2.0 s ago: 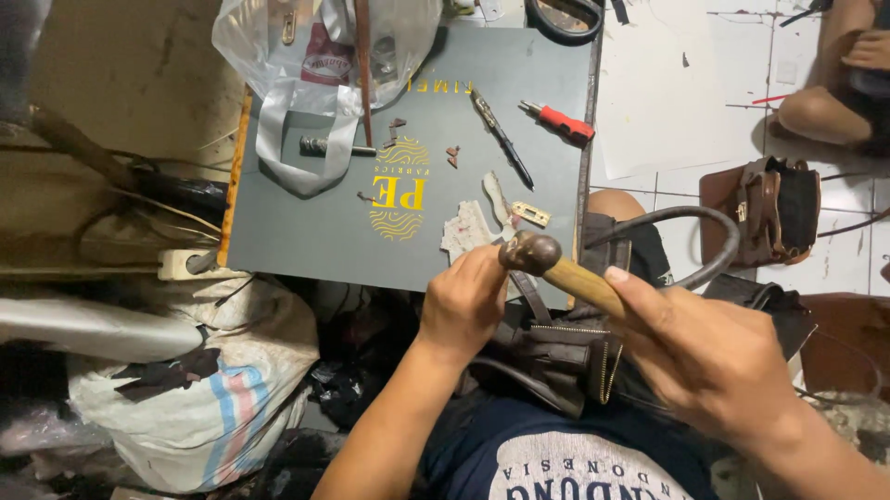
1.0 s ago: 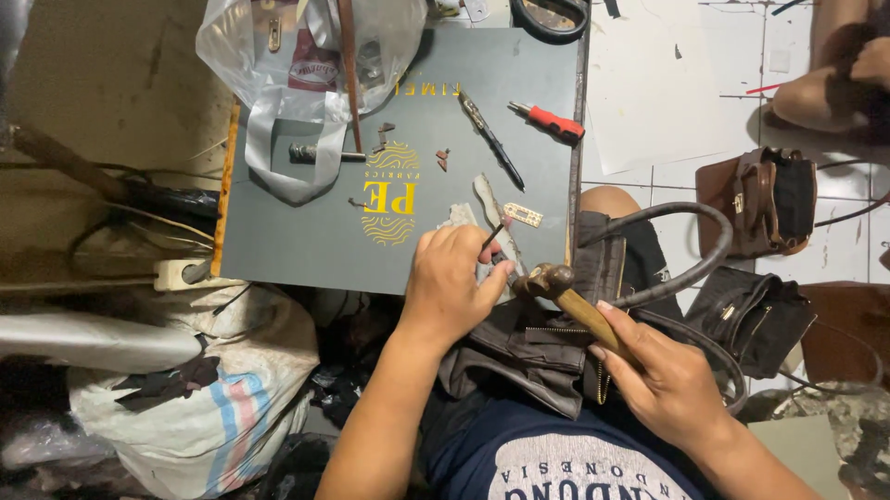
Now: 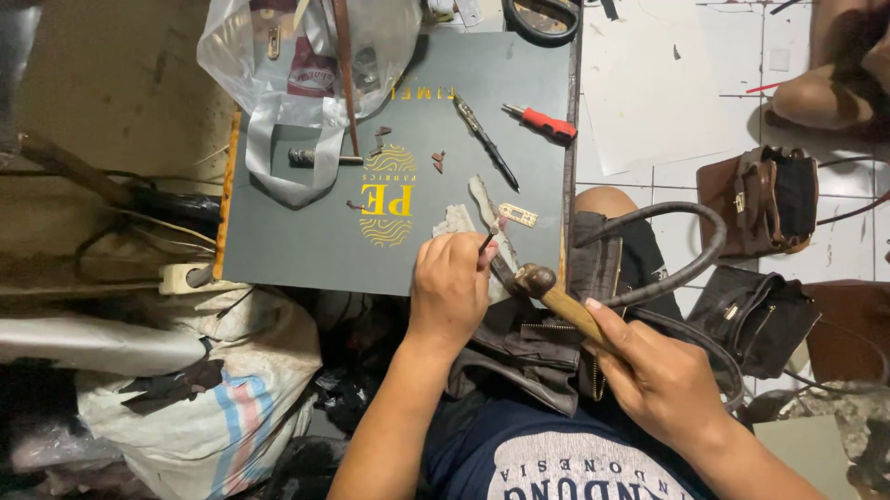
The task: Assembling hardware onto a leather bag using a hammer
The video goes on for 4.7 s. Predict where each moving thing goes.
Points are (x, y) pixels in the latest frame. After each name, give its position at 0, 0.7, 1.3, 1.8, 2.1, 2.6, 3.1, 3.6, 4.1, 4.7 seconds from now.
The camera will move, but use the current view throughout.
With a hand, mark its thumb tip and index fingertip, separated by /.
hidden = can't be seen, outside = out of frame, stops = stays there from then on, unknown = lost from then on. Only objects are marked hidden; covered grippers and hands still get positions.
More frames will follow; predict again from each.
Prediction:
wooden-handled ball-peen hammer: (569, 307) (569, 308) (571, 305) (571, 305) (571, 304) (570, 295) (566, 287) (571, 305) (568, 307) (561, 302)
thin metal hole punch: (488, 240) (479, 235) (430, 249) (451, 240) (457, 244) (488, 254) (487, 263) (462, 254) (479, 246) (469, 257)
left hand: (489, 248)/(482, 255) (483, 246)/(472, 254) (439, 265)/(453, 267) (469, 248)/(475, 249) (472, 252)/(480, 244) (484, 262)/(494, 249) (484, 266)/(491, 254) (481, 270)/(477, 249) (483, 249)/(476, 253) (482, 263)/(471, 268)
right hand: (599, 348)/(593, 305) (598, 349)/(595, 305) (599, 350)/(596, 305) (599, 349)/(597, 304) (601, 348)/(597, 304) (601, 346)/(603, 293) (603, 336)/(605, 276) (594, 351)/(594, 304) (598, 348)/(596, 303) (594, 343)/(590, 298)

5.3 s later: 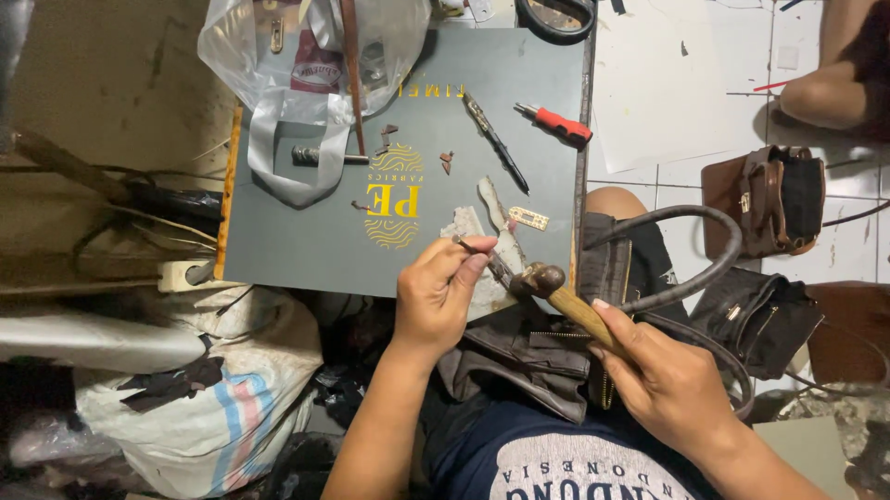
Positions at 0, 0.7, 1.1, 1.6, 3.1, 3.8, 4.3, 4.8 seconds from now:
wooden-handled ball-peen hammer: (574, 307) (576, 304) (575, 304) (574, 298) (581, 316) (571, 317) (555, 311) (568, 313)
thin metal hole punch: (469, 249) (470, 244) (478, 242) (494, 248) (500, 256) (488, 254) (499, 263) (481, 254)
left hand: (479, 258)/(490, 249) (479, 254)/(490, 239) (486, 252)/(496, 250) (496, 259)/(502, 253) (512, 279)/(498, 259) (490, 263)/(483, 262) (483, 273)/(487, 266) (485, 263)/(478, 261)
right hand: (602, 352)/(601, 306) (603, 350)/(601, 303) (604, 351)/(603, 302) (602, 349)/(604, 297) (603, 361)/(606, 314) (610, 359)/(601, 314) (594, 349)/(581, 307) (595, 355)/(594, 311)

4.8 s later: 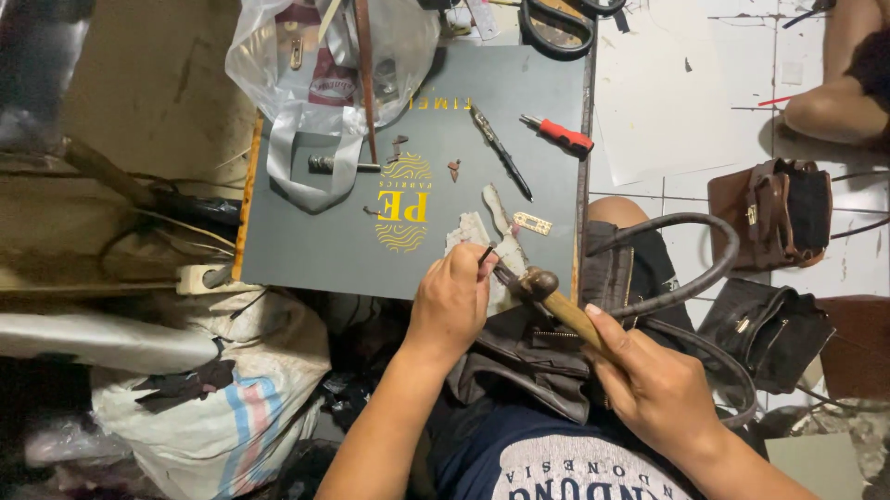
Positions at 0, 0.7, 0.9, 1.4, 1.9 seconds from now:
wooden-handled ball-peen hammer: (567, 311) (620, 221) (576, 106) (520, 91) (532, 92)
thin metal hole punch: (485, 256) (479, 266) (478, 278) (475, 278) (472, 265)
left hand: (489, 264)/(482, 262) (490, 271)/(486, 266) (493, 272)/(484, 275) (498, 267)/(480, 288) (485, 267)/(475, 282)
right hand: (595, 355)/(594, 311) (634, 277)/(645, 222) (608, 159)/(605, 114) (549, 131)/(545, 105) (505, 278)/(504, 268)

